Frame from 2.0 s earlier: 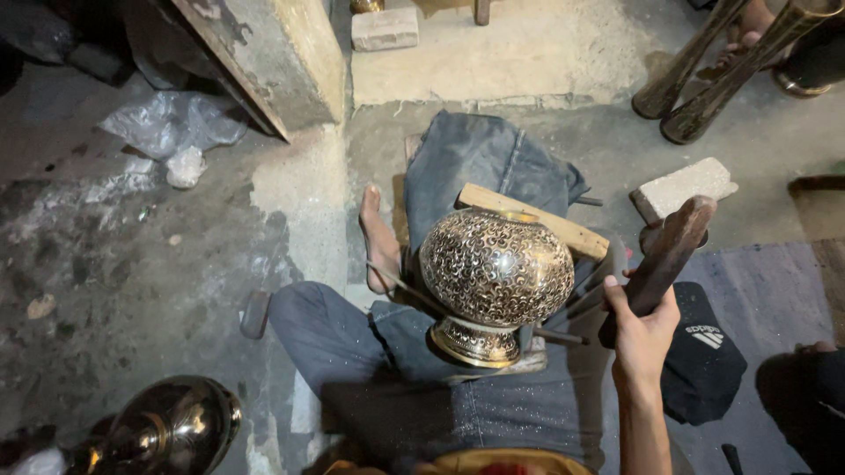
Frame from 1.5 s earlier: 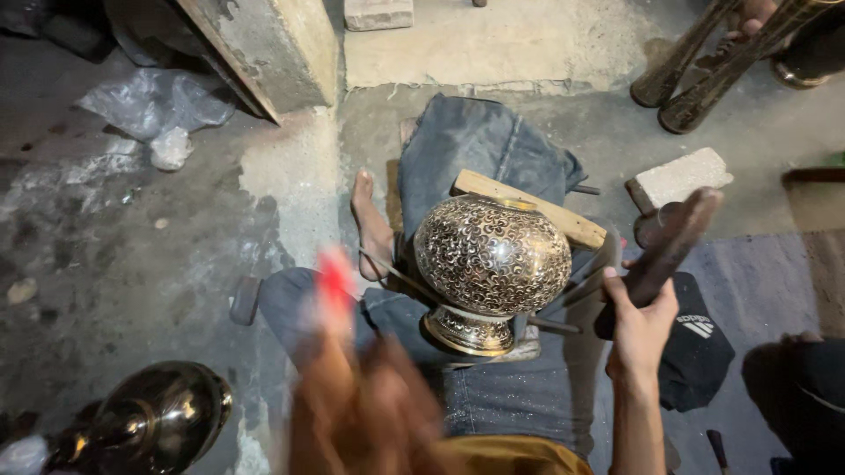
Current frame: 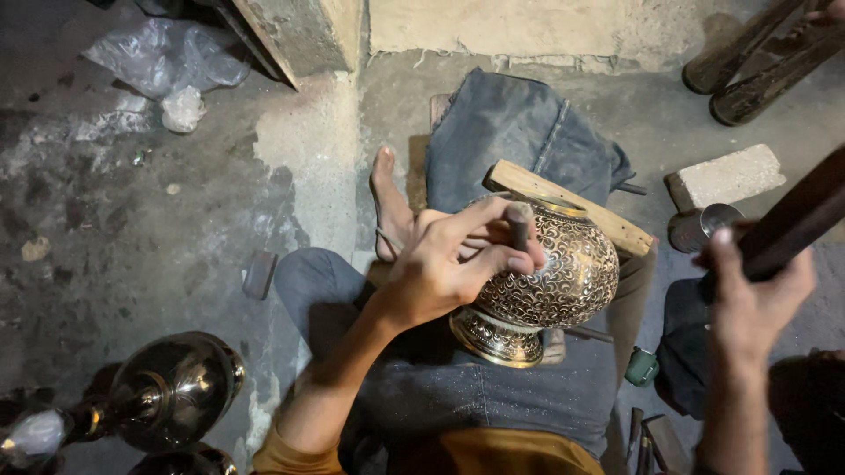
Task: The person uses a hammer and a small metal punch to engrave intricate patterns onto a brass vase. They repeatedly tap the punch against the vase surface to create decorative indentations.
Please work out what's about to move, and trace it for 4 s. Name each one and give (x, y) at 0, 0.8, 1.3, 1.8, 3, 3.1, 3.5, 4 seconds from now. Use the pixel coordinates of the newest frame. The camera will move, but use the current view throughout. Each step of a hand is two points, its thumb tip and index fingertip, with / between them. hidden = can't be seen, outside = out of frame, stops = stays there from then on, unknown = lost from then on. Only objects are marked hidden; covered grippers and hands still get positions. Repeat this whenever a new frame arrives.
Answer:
dark wooden mallet stick: (790, 222) (672, 129) (627, 157) (616, 172) (807, 165) (633, 217) (647, 217) (645, 256)
small metal punch: (519, 231) (533, 235) (535, 236) (535, 237) (544, 246) (538, 251) (546, 248) (536, 245)
left hand: (516, 248)/(531, 224) (517, 245)/(534, 228) (521, 251)/(536, 229) (523, 252)/(534, 231) (513, 256)/(540, 236) (511, 257)/(542, 230) (510, 259)/(551, 230) (515, 248)/(546, 224)
right hand: (716, 235)/(732, 236) (711, 191)/(715, 108) (685, 211)/(665, 122) (711, 216)/(674, 160) (692, 232)/(765, 142) (699, 245)/(683, 191) (674, 253)/(662, 165) (690, 304)/(679, 226)

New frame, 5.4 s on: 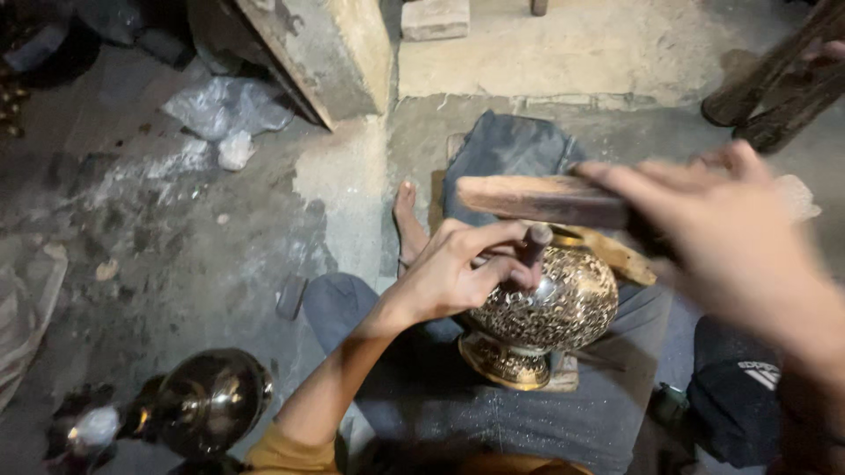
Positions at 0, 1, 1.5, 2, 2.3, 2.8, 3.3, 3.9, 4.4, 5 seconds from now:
dark wooden mallet stick: (561, 202) (649, 161) (741, 338) (785, 244) (721, 209) (789, 169) (787, 184) (752, 203) (780, 201) (813, 209)
small metal punch: (535, 247) (533, 248) (515, 238) (565, 260) stops
left hand: (514, 261)/(535, 245) (521, 263)/(546, 238) (522, 265)/(533, 242) (526, 261)/(565, 238) (524, 267)/(560, 242) (524, 265)/(561, 252) (525, 272)/(555, 260) (531, 261)/(572, 236) (533, 260)/(559, 232) (528, 262)/(566, 244)
right hand: (662, 187)/(689, 129) (654, 224)/(654, 116) (679, 308)/(699, 312) (748, 277)/(769, 265) (714, 273)/(707, 233) (693, 252)/(686, 199) (710, 270)/(688, 209) (702, 227)/(710, 191) (664, 200)/(691, 173) (706, 200)/(746, 173)

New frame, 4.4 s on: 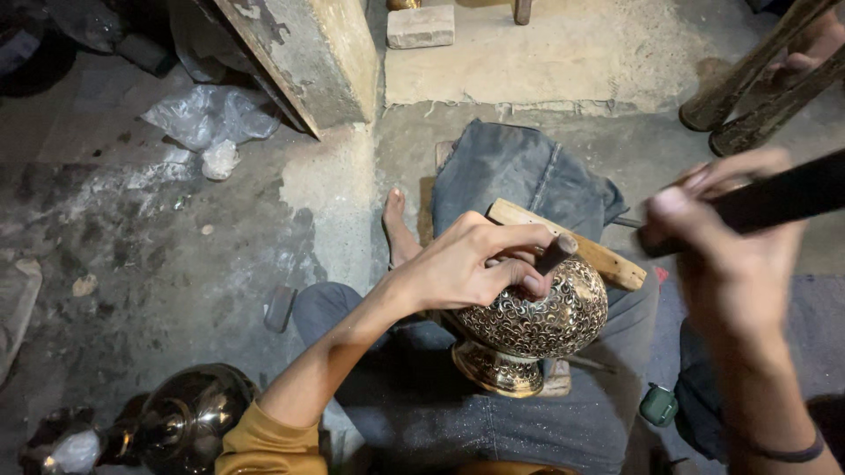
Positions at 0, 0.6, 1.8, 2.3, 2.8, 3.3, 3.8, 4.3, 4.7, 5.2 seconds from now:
dark wooden mallet stick: (763, 205) (795, 212) (769, 219) (653, 251) (763, 227) (603, 229) (763, 276) (748, 255) (655, 204) (596, 215)
small metal punch: (554, 255) (558, 259) (566, 271) (561, 272) (555, 260) (549, 266) (522, 231) (558, 255) stops
left hand: (526, 266)/(551, 237) (521, 268)/(558, 249) (533, 278)/(570, 258) (525, 274)/(572, 259) (524, 271)/(563, 244) (524, 276)/(550, 267) (524, 255)/(543, 238) (534, 269)/(556, 243) (531, 271)/(558, 244) (529, 270)/(550, 252)
right hand: (652, 205)/(678, 178) (693, 204)/(730, 177) (675, 266)/(651, 215) (673, 282)/(660, 232) (647, 250)/(660, 205) (662, 265)/(637, 210) (709, 300)/(730, 297) (713, 271)/(731, 256) (668, 243)/(666, 211) (657, 243)/(635, 207)

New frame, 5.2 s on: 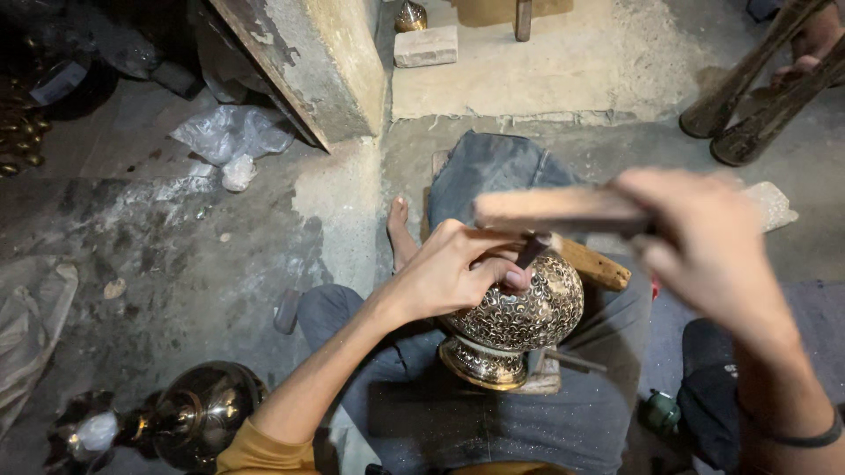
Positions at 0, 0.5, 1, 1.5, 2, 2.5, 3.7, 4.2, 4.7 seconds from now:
dark wooden mallet stick: (568, 212) (571, 232) (647, 216) (672, 243) (612, 265) (669, 269) (614, 196) (561, 167) (538, 205)
small metal punch: (532, 251) (530, 262) (543, 260) (551, 270) (544, 283) (562, 289) (523, 243) (527, 245) (532, 246)
left hand: (507, 266)/(528, 249) (509, 264)/(540, 239) (515, 274)/(545, 250) (511, 277)/(553, 254) (513, 284)/(557, 262) (509, 278)/(563, 268) (512, 261)/(529, 246) (511, 261)/(527, 250) (512, 260)/(526, 239)
right hand: (626, 238)/(601, 204) (640, 263)/(617, 224) (643, 271)/(635, 225) (657, 285)/(650, 246) (644, 277)/(648, 244) (668, 305)/(655, 250) (682, 224)/(686, 189) (626, 220)/(613, 196) (606, 223)/(599, 192)

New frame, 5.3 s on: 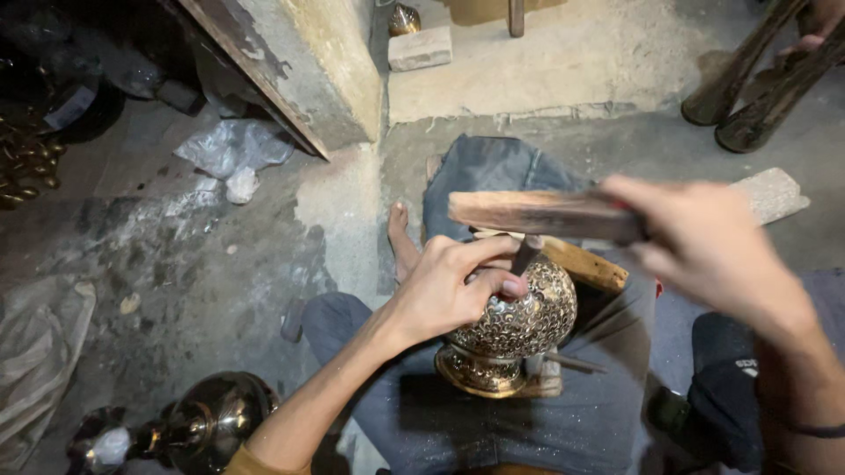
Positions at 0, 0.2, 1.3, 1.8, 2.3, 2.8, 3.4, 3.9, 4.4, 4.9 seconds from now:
dark wooden mallet stick: (548, 215) (570, 201) (608, 239) (690, 240) (772, 286) (686, 277) (620, 228) (652, 176) (667, 170) (573, 229)
small metal punch: (526, 256) (526, 256) (544, 268) (551, 275) (535, 259) (516, 237) (544, 249) (548, 249) (549, 253) (543, 259)
left hand: (503, 273)/(524, 249) (504, 273)/(526, 252) (508, 276)/(535, 268) (513, 276)/(550, 263) (507, 273)/(532, 249) (506, 260)/(525, 235) (520, 267)/(538, 246) (516, 267)/(539, 244) (518, 267)/(543, 250) (522, 266)/(536, 253)
right hand: (604, 228)/(605, 200) (599, 222)/(616, 205) (648, 283)/(642, 208) (649, 301)/(669, 242) (680, 260)/(728, 223) (637, 314)/(661, 290) (637, 249)/(663, 243) (621, 230)/(637, 210) (606, 243)/(623, 180) (634, 268)/(610, 204)

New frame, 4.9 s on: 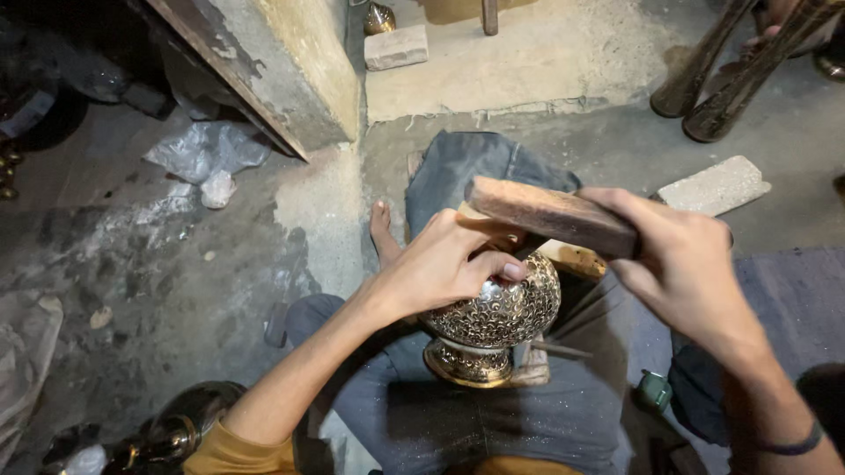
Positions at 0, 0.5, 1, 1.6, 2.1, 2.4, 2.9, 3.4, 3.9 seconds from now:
dark wooden mallet stick: (554, 216) (620, 251) (685, 280) (633, 213) (602, 209) (553, 229) (638, 205) (583, 208) (718, 314)
small metal punch: (527, 247) (513, 232) (496, 255) (517, 259) (514, 259) (509, 266) (515, 263) (510, 259) (453, 262)
left hand: (507, 254)/(520, 241) (498, 251)/(512, 228) (490, 270)/(505, 242) (494, 276)/(521, 244) (489, 272)/(511, 243) (486, 279)/(510, 260) (483, 277)/(521, 245) (487, 273)/(513, 245) (457, 284)/(463, 269)
right hand: (613, 252)/(588, 190) (631, 282)/(640, 247) (643, 306)/(682, 297) (605, 251)/(621, 173) (610, 251)/(589, 179) (616, 246)/(596, 175) (598, 251)/(590, 190) (597, 251)/(585, 194) (653, 306)/(711, 278)

